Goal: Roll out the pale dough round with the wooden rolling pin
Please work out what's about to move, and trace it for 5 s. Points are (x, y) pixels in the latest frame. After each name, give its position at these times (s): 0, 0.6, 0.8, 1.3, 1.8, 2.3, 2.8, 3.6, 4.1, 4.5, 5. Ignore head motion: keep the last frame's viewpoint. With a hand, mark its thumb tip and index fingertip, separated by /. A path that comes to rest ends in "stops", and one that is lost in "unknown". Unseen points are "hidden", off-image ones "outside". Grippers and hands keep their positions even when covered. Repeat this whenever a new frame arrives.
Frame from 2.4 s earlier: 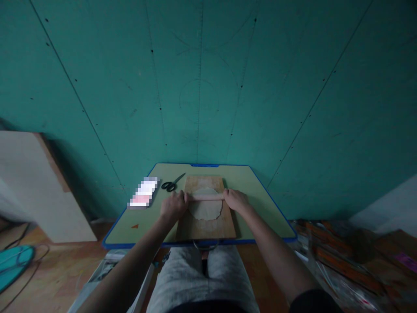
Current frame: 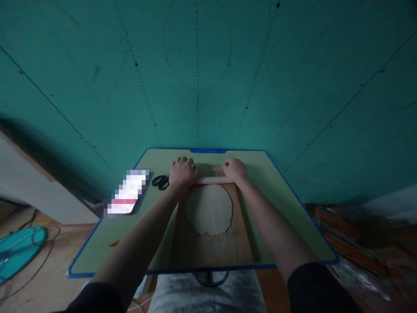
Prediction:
wooden rolling pin: (210, 180) (210, 178) (210, 178) (209, 177) (210, 176) (208, 179) (207, 182) (207, 193) (208, 198) (207, 191) (208, 187)
left hand: (196, 167)/(192, 165) (192, 163)/(192, 164) (192, 164)/(191, 164) (192, 161)/(192, 162) (192, 162)/(191, 163) (196, 168)/(192, 165) (197, 174)/(192, 163) (200, 198)/(194, 185) (208, 216)/(195, 191) (213, 205)/(197, 180) (217, 205)/(201, 179)
right hand: (225, 164)/(223, 167) (225, 161)/(224, 163) (226, 160)/(224, 162) (217, 189)/(211, 189) (215, 190)/(211, 187) (220, 185)/(214, 182) (218, 166)/(218, 161) (221, 185)/(220, 176) (219, 203)/(224, 186) (217, 186)/(222, 174) (216, 179)/(220, 170)

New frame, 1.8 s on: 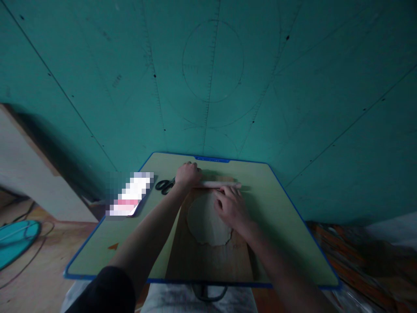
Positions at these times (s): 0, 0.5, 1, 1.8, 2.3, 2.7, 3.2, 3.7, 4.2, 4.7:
wooden rolling pin: (212, 184) (211, 188) (209, 190) (209, 202) (210, 207) (209, 200) (210, 195) (210, 211) (212, 216) (211, 215)
left hand: (196, 169)/(195, 170) (200, 175)/(196, 171) (200, 182)/(196, 170) (202, 206)/(197, 192) (209, 226)/(197, 198) (214, 214)/(200, 187) (218, 215)/(204, 186) (209, 235)/(203, 210) (199, 198)/(198, 197) (204, 199)/(202, 191)
right hand: (217, 200)/(213, 196) (223, 194)/(217, 191) (222, 175)/(222, 171) (224, 195)/(223, 186) (221, 213)/(226, 196) (219, 196)/(225, 184) (219, 188)/(223, 179) (222, 224)/(225, 201) (233, 215)/(227, 219) (225, 192)/(222, 189)

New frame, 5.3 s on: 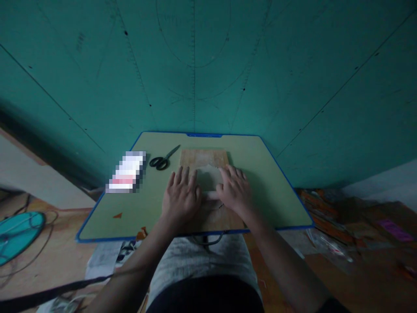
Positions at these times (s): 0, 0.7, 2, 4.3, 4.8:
wooden rolling pin: (206, 196) (209, 216) (191, 201) (199, 204) (198, 204)
left hand: (198, 186)/(196, 172) (204, 226)/(202, 202) (196, 252)/(207, 239) unknown
right hand: (221, 182)/(219, 169) (221, 189)/(218, 176) (169, 172)/(170, 169) (173, 178)/(171, 172) (175, 175)/(172, 171)

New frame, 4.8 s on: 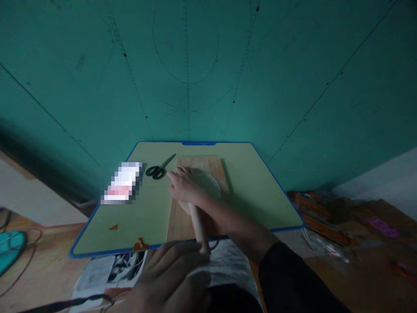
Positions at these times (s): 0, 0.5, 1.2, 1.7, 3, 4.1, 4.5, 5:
wooden rolling pin: (194, 211) (190, 197) (192, 195) (190, 203) (212, 207) (219, 207) (223, 200) (225, 194)
right hand: (171, 184)/(169, 180) (221, 180)/(218, 178) (217, 183)/(216, 176) (190, 235)/(187, 234) (195, 260)/(196, 260) (211, 243)/(218, 258) (217, 235)/(218, 242) (214, 228)/(207, 230)

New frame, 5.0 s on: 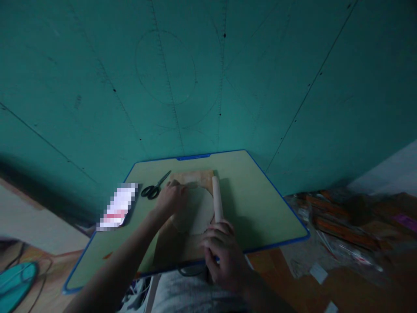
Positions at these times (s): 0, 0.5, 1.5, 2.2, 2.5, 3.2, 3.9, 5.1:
wooden rolling pin: (218, 209) (219, 208) (219, 207) (219, 208) (206, 207) (192, 216) (201, 221) (213, 222)
left hand: (185, 188)/(186, 192) (186, 191)/(183, 194) (200, 197)/(198, 189) (207, 210)/(207, 192) (199, 190)/(199, 177) (203, 193)/(208, 182) (219, 191)/(222, 184) (236, 185)/(230, 184)
right hand: (208, 247)/(200, 250) (221, 243)/(208, 249) (222, 241)/(213, 252) (223, 239)/(215, 250) (203, 247)/(189, 259) (154, 271)/(160, 268) (169, 265)/(173, 271) (193, 260)/(195, 271)

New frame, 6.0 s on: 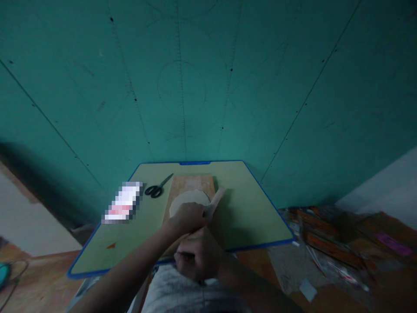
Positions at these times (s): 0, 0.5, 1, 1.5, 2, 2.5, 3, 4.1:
wooden rolling pin: (207, 215) (193, 203) (192, 205) (195, 210) (207, 229) (196, 212) (188, 209) (204, 219)
left hand: (210, 215)/(201, 220) (190, 205)/(184, 208) (188, 212)/(184, 210) (197, 215)/(192, 206) (221, 241)/(207, 216) (188, 230)/(198, 210) (175, 235)/(183, 210) (210, 244)/(203, 217)
right hand: (176, 257)/(184, 264) (200, 176)/(199, 181) (184, 185)/(184, 183) (192, 194)/(190, 183) (209, 205)/(204, 192) (197, 193)/(193, 187) (173, 182)/(174, 183) (196, 203)/(191, 190)

